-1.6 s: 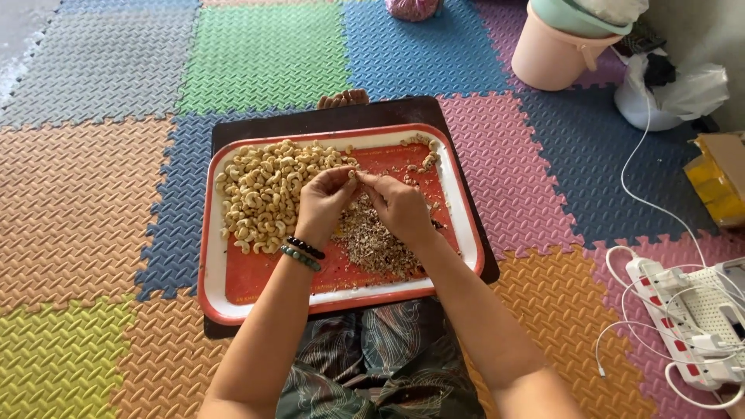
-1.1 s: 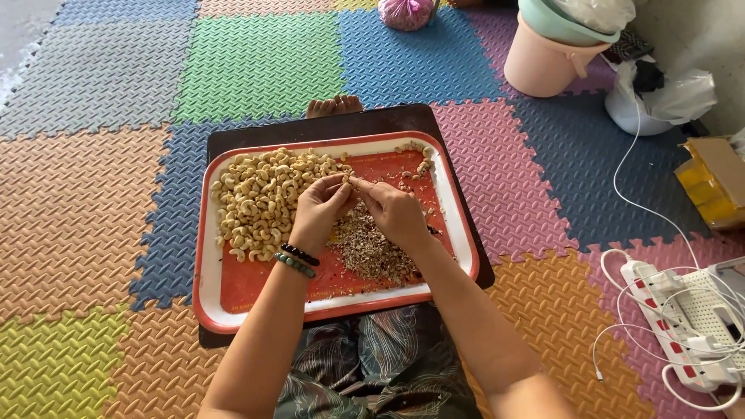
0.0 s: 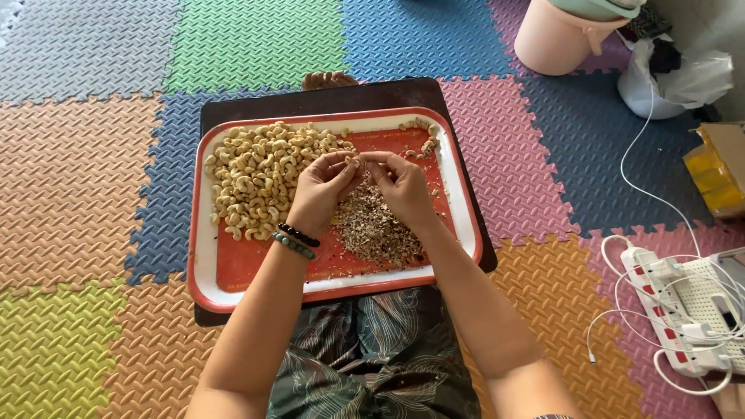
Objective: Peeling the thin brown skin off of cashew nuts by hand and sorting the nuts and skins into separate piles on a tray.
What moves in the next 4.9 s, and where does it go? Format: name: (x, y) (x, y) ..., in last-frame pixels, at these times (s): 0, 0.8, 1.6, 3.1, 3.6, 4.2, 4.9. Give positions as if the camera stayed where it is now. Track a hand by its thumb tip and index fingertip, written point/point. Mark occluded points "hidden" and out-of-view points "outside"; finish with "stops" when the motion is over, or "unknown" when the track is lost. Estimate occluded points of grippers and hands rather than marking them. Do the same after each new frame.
right hand: (368, 164)/(361, 156) (359, 174)/(355, 165) (361, 178)/(354, 161) (365, 169)/(362, 160) stops

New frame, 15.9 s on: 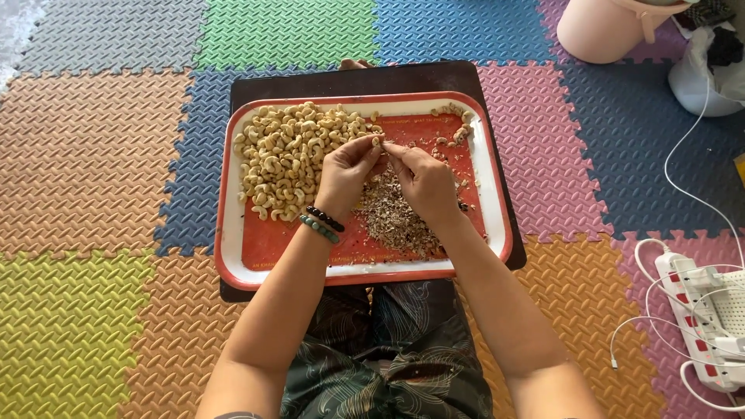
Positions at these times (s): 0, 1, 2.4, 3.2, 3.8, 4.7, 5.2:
right hand: (389, 158)/(383, 149) (386, 158)/(381, 149) (390, 155)/(385, 135) (400, 147)/(392, 135) (390, 153)/(386, 138) (395, 147)/(387, 138) (389, 155)/(386, 142)

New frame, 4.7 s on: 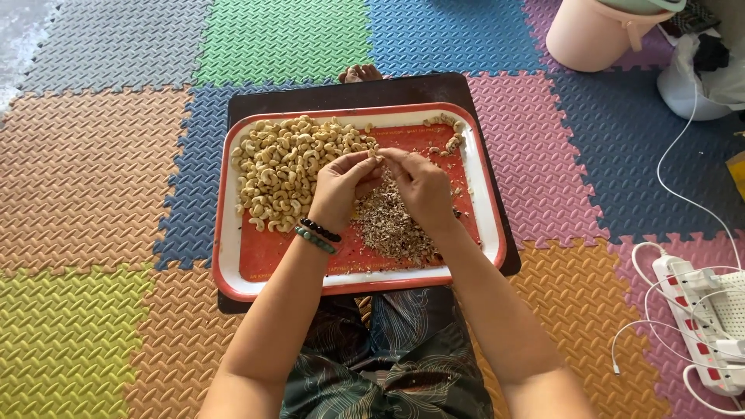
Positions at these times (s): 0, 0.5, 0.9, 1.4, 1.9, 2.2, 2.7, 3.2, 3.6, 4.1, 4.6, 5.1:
small dark peeling knife: (417, 185) (416, 185) (419, 185) (418, 185) (427, 184) (425, 176) (421, 185) (421, 186) (422, 185) (424, 186) (423, 184) (499, 139)
left hand: (372, 160)/(373, 154) (374, 163)/(374, 149) (370, 160)/(375, 152) (370, 157)/(375, 148) (372, 159)/(376, 157) (379, 162)/(374, 153) (379, 163)/(374, 151) (380, 165)/(379, 151) (383, 169)/(380, 155) (382, 168)/(377, 158) (384, 170)/(379, 158) (378, 173)/(381, 162)
right hand: (387, 159)/(379, 151) (381, 167)/(379, 155) (388, 164)/(382, 155) (387, 171)/(382, 148) (394, 168)/(381, 157) (398, 159)/(393, 139) (383, 166)/(380, 149) (384, 165)/(380, 153) (388, 162)/(383, 156) (386, 168)/(381, 158) (389, 162)/(386, 153) (472, 118)/(478, 82)

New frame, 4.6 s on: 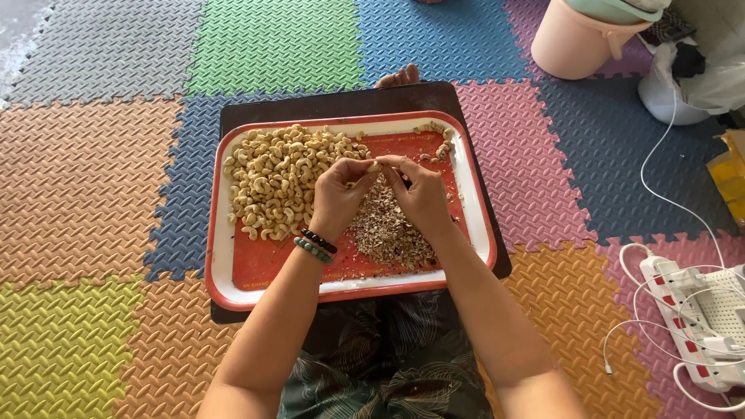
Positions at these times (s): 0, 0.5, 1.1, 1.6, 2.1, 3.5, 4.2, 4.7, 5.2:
small dark peeling knife: (414, 189) (487, 143) (460, 134) (445, 139) (403, 164) (403, 188) stops
cashew nut: hidden hidden (419, 125) (413, 128) (364, 153) stops
left hand: (376, 175)/(371, 164) (370, 178)/(373, 167) (364, 178)/(369, 170) (365, 176)/(372, 168) (358, 164)/(358, 151) stops
right hand: (381, 167)/(377, 158) (461, 124)/(465, 88) (428, 130)/(424, 121) (413, 132)/(413, 123) (365, 157)/(364, 137) (369, 167)/(362, 151) (370, 171)/(363, 158) stops

